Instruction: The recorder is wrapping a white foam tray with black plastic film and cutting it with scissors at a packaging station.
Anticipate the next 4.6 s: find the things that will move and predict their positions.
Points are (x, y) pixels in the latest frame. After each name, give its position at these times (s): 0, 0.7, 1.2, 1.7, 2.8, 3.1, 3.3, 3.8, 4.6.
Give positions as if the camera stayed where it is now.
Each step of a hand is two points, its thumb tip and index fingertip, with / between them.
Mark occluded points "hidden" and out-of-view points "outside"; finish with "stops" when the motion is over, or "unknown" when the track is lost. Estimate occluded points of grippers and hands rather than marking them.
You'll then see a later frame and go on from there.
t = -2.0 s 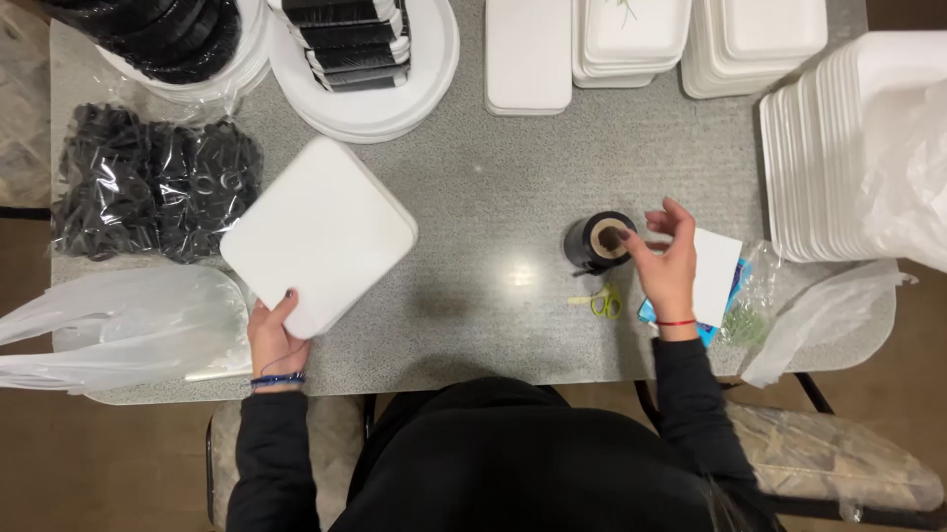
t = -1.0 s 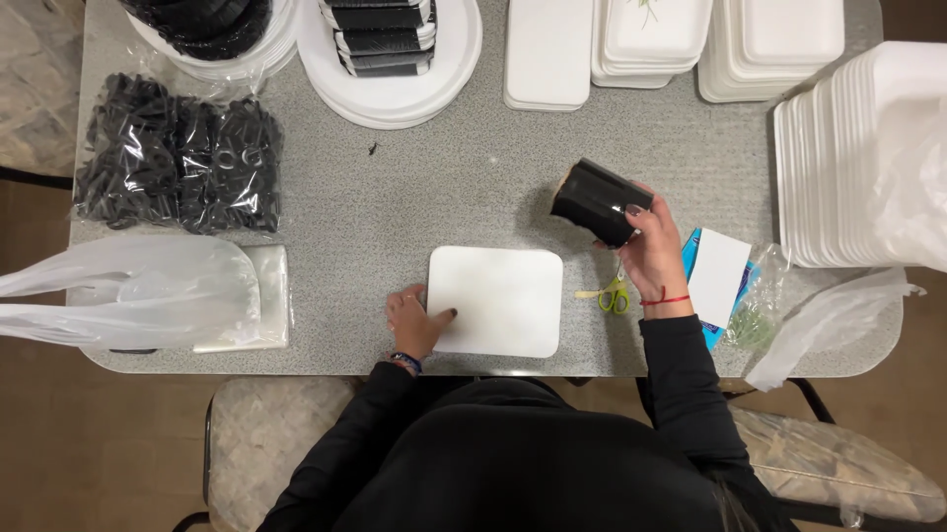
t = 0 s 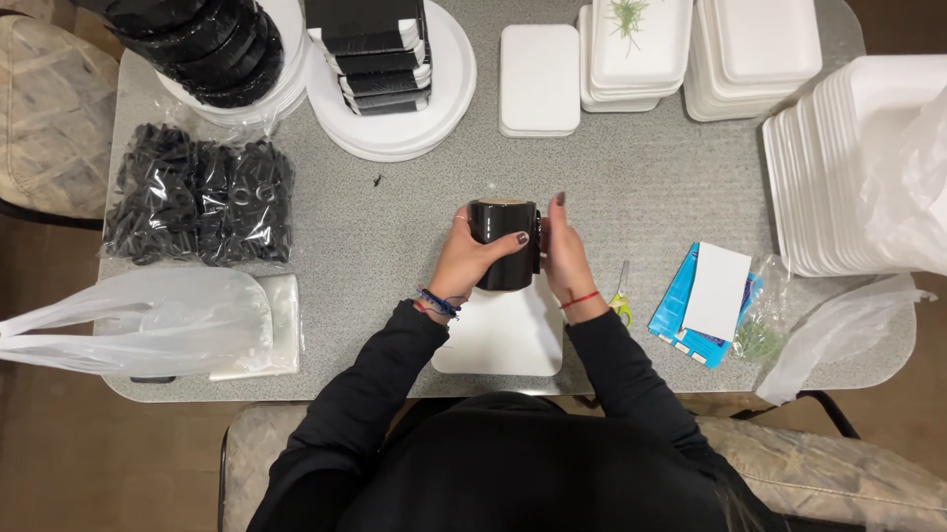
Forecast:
roll of black plastic film: (503, 244) (501, 254) (477, 257) (458, 260) (412, 296) (356, 256) (338, 233) (347, 217) (352, 210)
left hand: (520, 237)/(495, 211) (503, 239)/(497, 223) (410, 240)/(489, 225) (389, 249)/(468, 231) (356, 283)/(413, 277) (337, 246)/(355, 243) (336, 221)/(340, 220) (364, 211)/(335, 200) (374, 209)/(331, 195)
right hand: (563, 202)/(524, 231) (542, 202)/(531, 231) (577, 155)/(593, 193) (698, 73)/(706, 120) unknown

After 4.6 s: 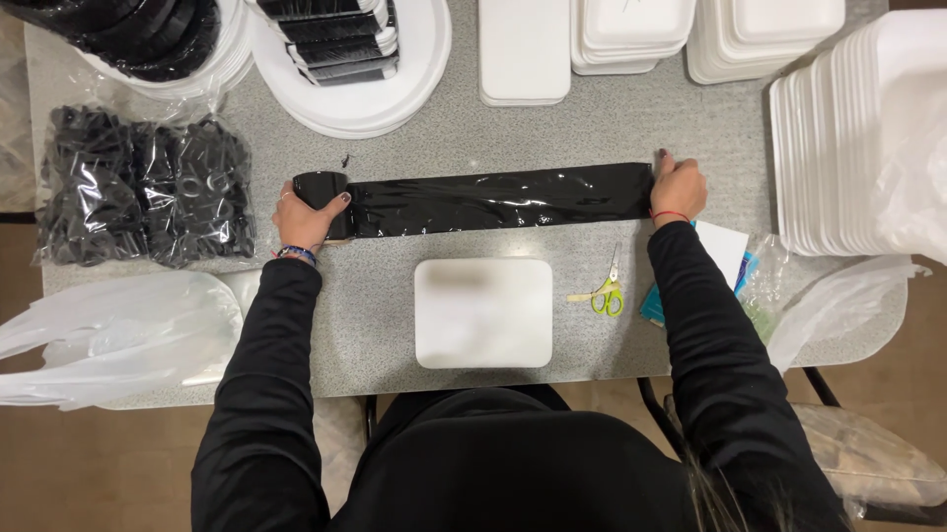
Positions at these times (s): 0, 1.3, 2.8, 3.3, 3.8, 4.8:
stack of white foam trays: (482, 312) (482, 312) (482, 312) (487, 326) (487, 327) (462, 215)
roll of black plastic film: (321, 205) (257, 243) (263, 252) stops
left hand: (347, 200)/(296, 185) (292, 253)/(265, 227) (402, 322)/(379, 305) (441, 340)/(419, 329) (435, 342)/(419, 321) (415, 236)/(401, 223)
right hand: (663, 152)/(673, 172) (635, 217)/(637, 192) (580, 325)/(582, 314) (546, 344)/(556, 328) (550, 349)/(552, 332) (523, 228)/(527, 218)

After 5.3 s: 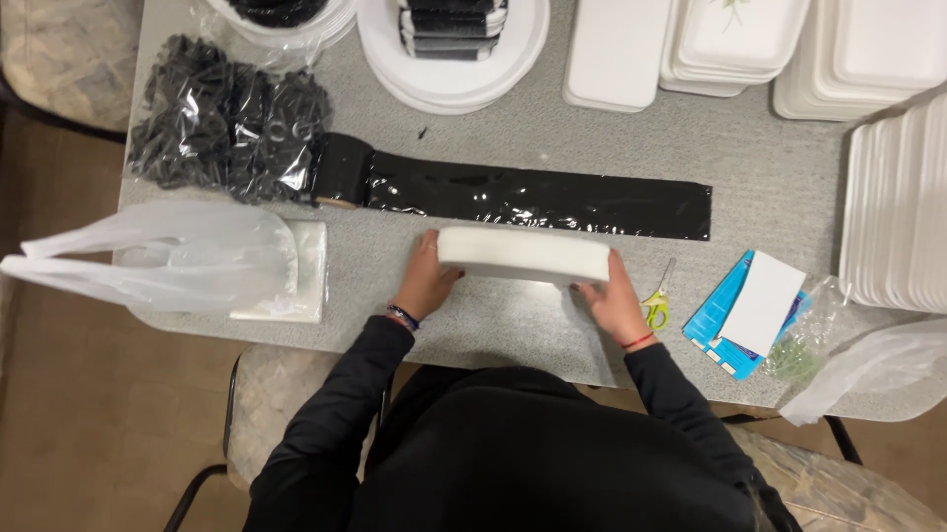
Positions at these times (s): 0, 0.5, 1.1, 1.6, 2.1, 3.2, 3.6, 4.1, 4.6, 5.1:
stack of white foam trays: (522, 254) (522, 274) (532, 175) (531, 182) (534, 180) (532, 185) (530, 177) stops
left hand: (460, 271)/(442, 234) (460, 271)/(457, 249) (478, 184)/(467, 173) (482, 192)/(473, 185) (483, 195)/(456, 162) (542, 244)/(550, 172) (540, 248)/(559, 172) stops
right hand: (577, 282)/(587, 254) (577, 287)/(571, 262) (586, 205)/(588, 197) (582, 207)/(594, 201) (581, 211)/(596, 204) (565, 223)/(582, 214) (690, 209)/(695, 212) (698, 196)/(702, 197) (703, 182)/(696, 207) (703, 178)/(700, 195)

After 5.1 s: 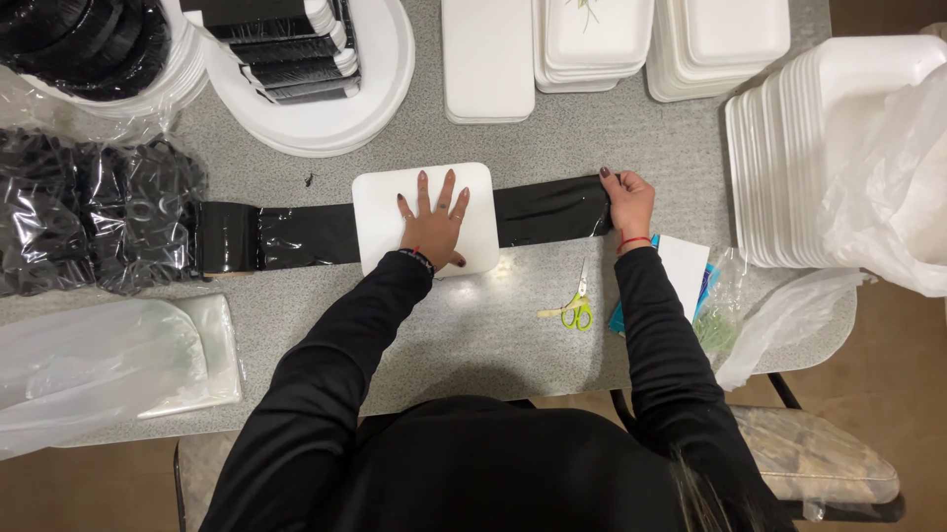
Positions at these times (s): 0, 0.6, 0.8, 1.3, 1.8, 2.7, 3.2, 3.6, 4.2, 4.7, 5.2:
left hand: (461, 270)/(465, 192) (462, 264)/(467, 187) (465, 264)/(469, 189) (475, 264)/(439, 167) (450, 229)/(429, 161) (412, 197)/(403, 179) (463, 240)/(430, 181) (446, 255)/(404, 198) (442, 254)/(400, 200) (418, 238)/(400, 194) (414, 223)/(407, 193)
right hand: (603, 170)/(604, 186) (534, 156)/(533, 162) (486, 163)/(484, 175) (462, 172)/(456, 179) (449, 174)/(447, 184) (439, 161)/(427, 186) (444, 169)/(441, 180) (428, 184)/(430, 190) (440, 256)/(479, 188) (396, 279)/(405, 204) (402, 287)/(396, 261)

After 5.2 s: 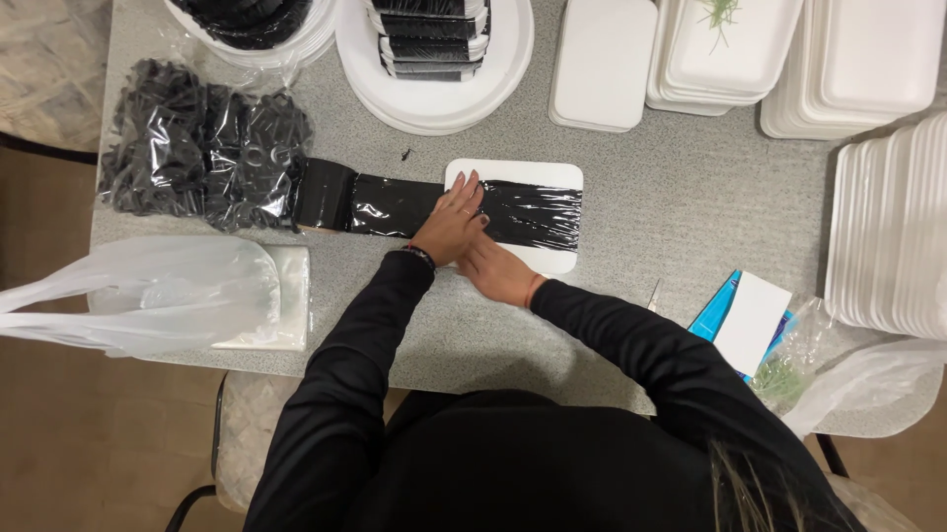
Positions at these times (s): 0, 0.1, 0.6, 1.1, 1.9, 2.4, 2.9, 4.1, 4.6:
roll of black plastic film: (326, 195) (326, 195) (326, 195) (305, 185) (323, 175) (422, 192) (466, 198) (520, 207) (524, 208)
left hand: (482, 219)/(481, 189) (486, 224)/(477, 187) (458, 214)/(455, 181) (343, 206)/(272, 162) (303, 165)/(321, 166) (397, 186)/(427, 184) (456, 194)/(461, 195) (478, 219)/(485, 202) (490, 231)/(493, 192)
right hand: (459, 279)/(459, 253) (471, 280)/(463, 259) (537, 247)/(520, 224) (524, 274)/(520, 225) (529, 287)/(522, 222) (530, 286)/(523, 221) (530, 285)/(524, 220) (521, 263)/(541, 232) (513, 247)/(559, 190)

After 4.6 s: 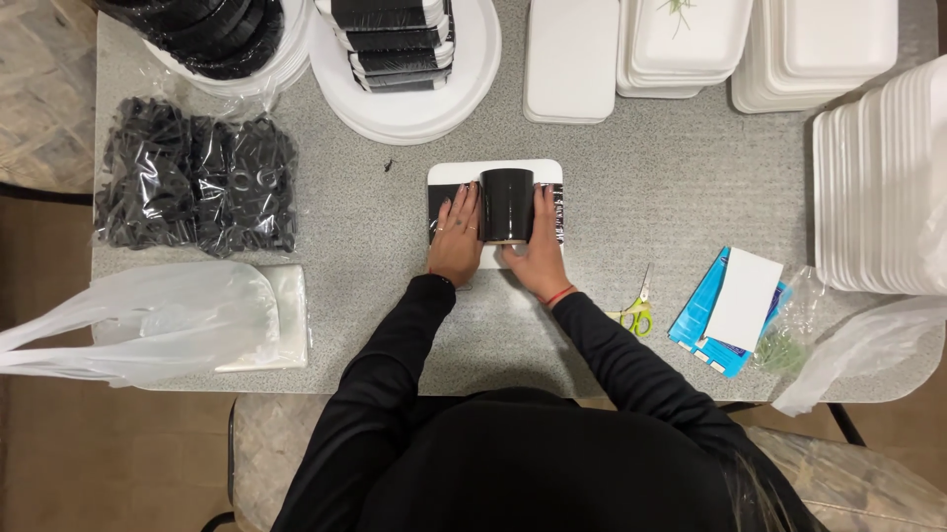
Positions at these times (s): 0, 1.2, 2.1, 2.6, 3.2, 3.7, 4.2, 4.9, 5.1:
stack of white foam trays: (496, 214) (496, 214) (489, 214) (482, 238) (504, 276) (527, 302) (515, 281) (519, 254) (525, 236)
roll of black plastic film: (506, 207) (590, 178) (605, 188) (604, 181) (624, 159) (579, 163) hidden hidden hidden
left hand: (478, 234)/(477, 195) (493, 231)/(494, 192) (483, 209)/(506, 138) (467, 236)/(472, 184) (470, 301)/(453, 239) (481, 339)/(460, 269) (475, 314)/(442, 259) (438, 262)/(440, 247) (439, 253)/(441, 228)
right hand: (500, 246)/(538, 185) (603, 207)/(619, 162) (615, 207)/(634, 174) (620, 197)/(633, 162) (632, 158)/(650, 125) (587, 154)/(590, 120) (523, 216)/(519, 186) (528, 274)/(520, 250) (519, 244)/(510, 221)

